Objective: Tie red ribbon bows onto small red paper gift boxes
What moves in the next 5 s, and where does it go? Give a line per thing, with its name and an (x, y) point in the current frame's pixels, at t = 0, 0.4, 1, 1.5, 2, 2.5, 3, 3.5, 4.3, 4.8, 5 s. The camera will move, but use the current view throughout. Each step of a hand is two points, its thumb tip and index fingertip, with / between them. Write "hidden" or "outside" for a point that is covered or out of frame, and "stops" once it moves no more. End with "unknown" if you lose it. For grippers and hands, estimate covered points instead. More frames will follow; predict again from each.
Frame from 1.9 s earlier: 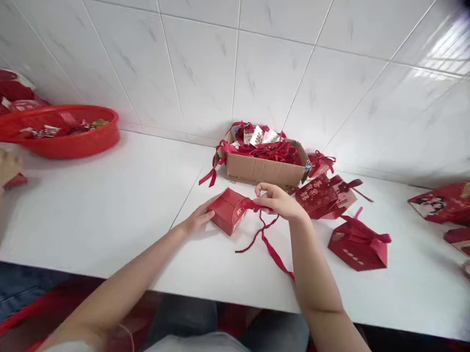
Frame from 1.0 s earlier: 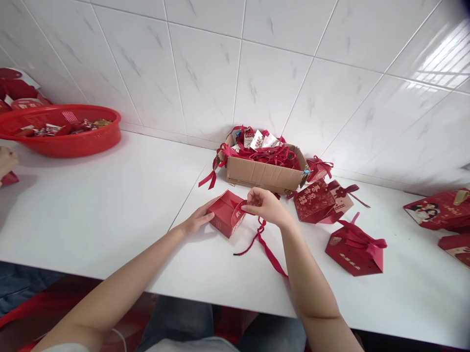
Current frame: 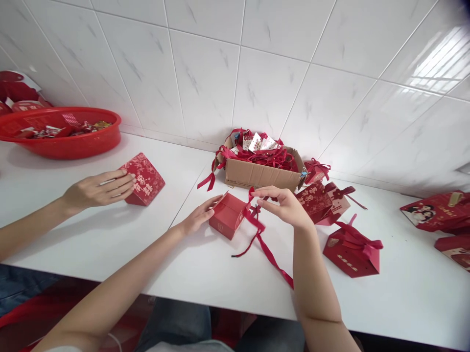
small red paper gift box with cord handle: (228, 215) (231, 221) (233, 232) (234, 233) (235, 235) (236, 237) (235, 237) (236, 236) (235, 234) (233, 223) (233, 223)
red satin ribbon: (260, 235) (248, 248) (247, 253) (246, 253) (244, 248) (243, 248) (241, 241) (244, 208) (252, 209) (240, 217) (240, 217)
left hand: (216, 208)/(225, 196) (223, 199)/(220, 203) (226, 206)/(228, 206) (226, 210)/(228, 209) (227, 212)/(230, 211) (230, 214)/(233, 213) (231, 213)/(235, 215) (231, 223)/(237, 212) (231, 227)/(236, 220) (230, 214)/(232, 210) (231, 215)/(233, 211)
right hand: (257, 202)/(251, 196) (260, 193)/(254, 191) (232, 207)/(226, 210) (232, 207)/(232, 206) (232, 206)/(239, 204) (235, 210)/(231, 210) (274, 194)/(278, 192) (324, 190)/(335, 190) (305, 180)/(312, 171) (286, 190)/(288, 185) (260, 227)/(259, 233)

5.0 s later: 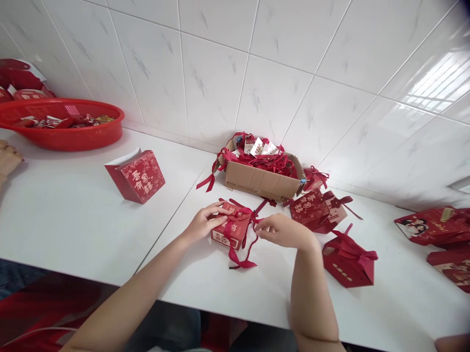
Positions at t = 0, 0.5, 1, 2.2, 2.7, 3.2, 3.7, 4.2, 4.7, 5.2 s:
small red paper gift box with cord handle: (231, 226) (233, 241) (232, 244) (229, 232) (229, 232) (229, 232) (227, 230) (233, 228) (236, 228) (240, 235)
red satin ribbon: (238, 220) (237, 226) (233, 232) (233, 213) (238, 215) (238, 213) (230, 212) (236, 213) (238, 212) (245, 217)
left hand: (229, 217)/(231, 214) (228, 226)/(233, 227) (230, 223)/(234, 199) (203, 221)/(209, 229) (207, 185)/(213, 188) (238, 162)/(237, 166) (226, 159)/(225, 159) (216, 157)/(216, 155) (228, 159)/(226, 157) (255, 170)/(252, 164)
right hand: (257, 231)/(256, 238) (247, 227)/(244, 229) (245, 235)/(233, 234) unknown

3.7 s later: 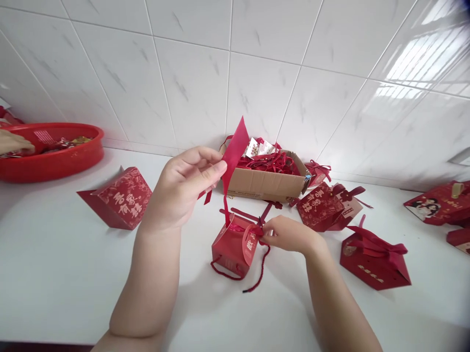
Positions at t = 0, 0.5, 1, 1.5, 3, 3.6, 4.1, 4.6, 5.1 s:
small red paper gift box with cord handle: (236, 247) (242, 246) (247, 247) (255, 257) (257, 282) (255, 280) (256, 279) (256, 279) (257, 275)
red satin ribbon: (236, 227) (246, 230) (248, 229) (259, 235) (276, 209) (269, 207) (276, 205) (286, 206) (288, 208)
left hand: (224, 165)/(222, 164) (212, 163)/(211, 160) (226, 164)/(224, 161) (263, 173)/(258, 166) (284, 194)/(272, 179) (272, 192)/(271, 190) (263, 192)/(273, 197) (278, 211)/(282, 210) (282, 223)/(290, 230)
right hand: (265, 240)/(273, 246) (277, 213)/(285, 210) (295, 192)/(295, 204) (301, 179)/(289, 199) (294, 195)/(272, 212) (273, 197)/(261, 210) (271, 188)/(259, 200) (298, 182)/(277, 184) (303, 182)/(282, 186)

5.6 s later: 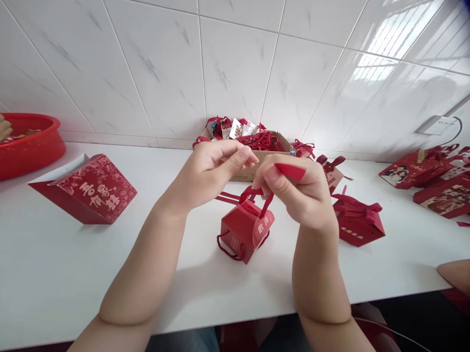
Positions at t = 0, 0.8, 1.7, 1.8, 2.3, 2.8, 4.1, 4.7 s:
small red paper gift box with cord handle: (246, 232) (237, 241) (238, 240) (237, 235) (241, 207) stops
red satin ribbon: (258, 192) (243, 188) (240, 190) (241, 186) (242, 179) hidden (245, 188) (244, 193)
left hand: (258, 152)/(253, 176) (252, 168)/(241, 185) unknown
right hand: (267, 169)/(261, 193) (254, 185)/(244, 199) (275, 182)/(287, 203) (277, 180)/(292, 202) (278, 173)/(286, 189) (264, 176)/(262, 161) (265, 187)/(276, 190) (270, 193)/(268, 188)

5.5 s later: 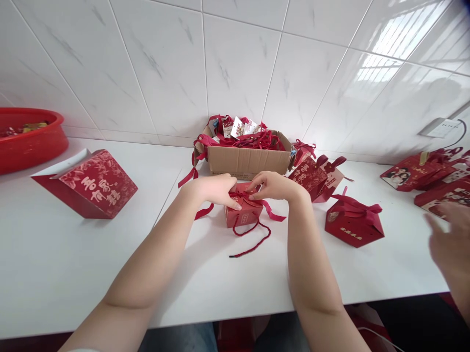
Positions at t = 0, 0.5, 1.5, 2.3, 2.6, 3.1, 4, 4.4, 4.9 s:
left hand: (243, 209)/(229, 197) (239, 197)/(229, 198) (238, 197)/(230, 199) (235, 199)/(229, 199) (233, 200)/(227, 198) (232, 191)/(228, 190) stops
right hand: (252, 198)/(248, 196) (250, 198)/(257, 197) (254, 195)/(258, 196) (252, 201)/(259, 202) (253, 196)/(259, 197) (256, 189)/(262, 191) stops

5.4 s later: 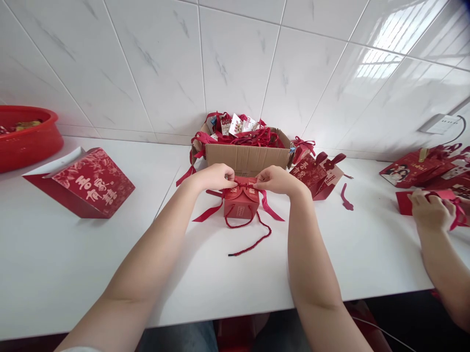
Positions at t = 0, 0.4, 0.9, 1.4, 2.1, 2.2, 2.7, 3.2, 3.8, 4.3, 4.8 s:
left hand: (235, 188)/(229, 187) (235, 189)/(229, 187) (232, 188)/(226, 185) (228, 189)/(223, 186) (231, 188)/(224, 188) (232, 188)/(225, 187) (248, 178)/(250, 176) (246, 174)/(245, 174) (249, 175)/(243, 175) (246, 168)/(245, 171) (243, 168)/(244, 169)
right hand: (255, 187)/(261, 190) (255, 187)/(260, 190) (257, 188)/(264, 190) (256, 188)/(262, 190) (256, 183)/(258, 188) (258, 180)/(253, 181) (255, 181)/(249, 177) (246, 184)/(244, 186) (244, 181)/(246, 186) (245, 183)/(244, 183) (244, 184)/(240, 177)

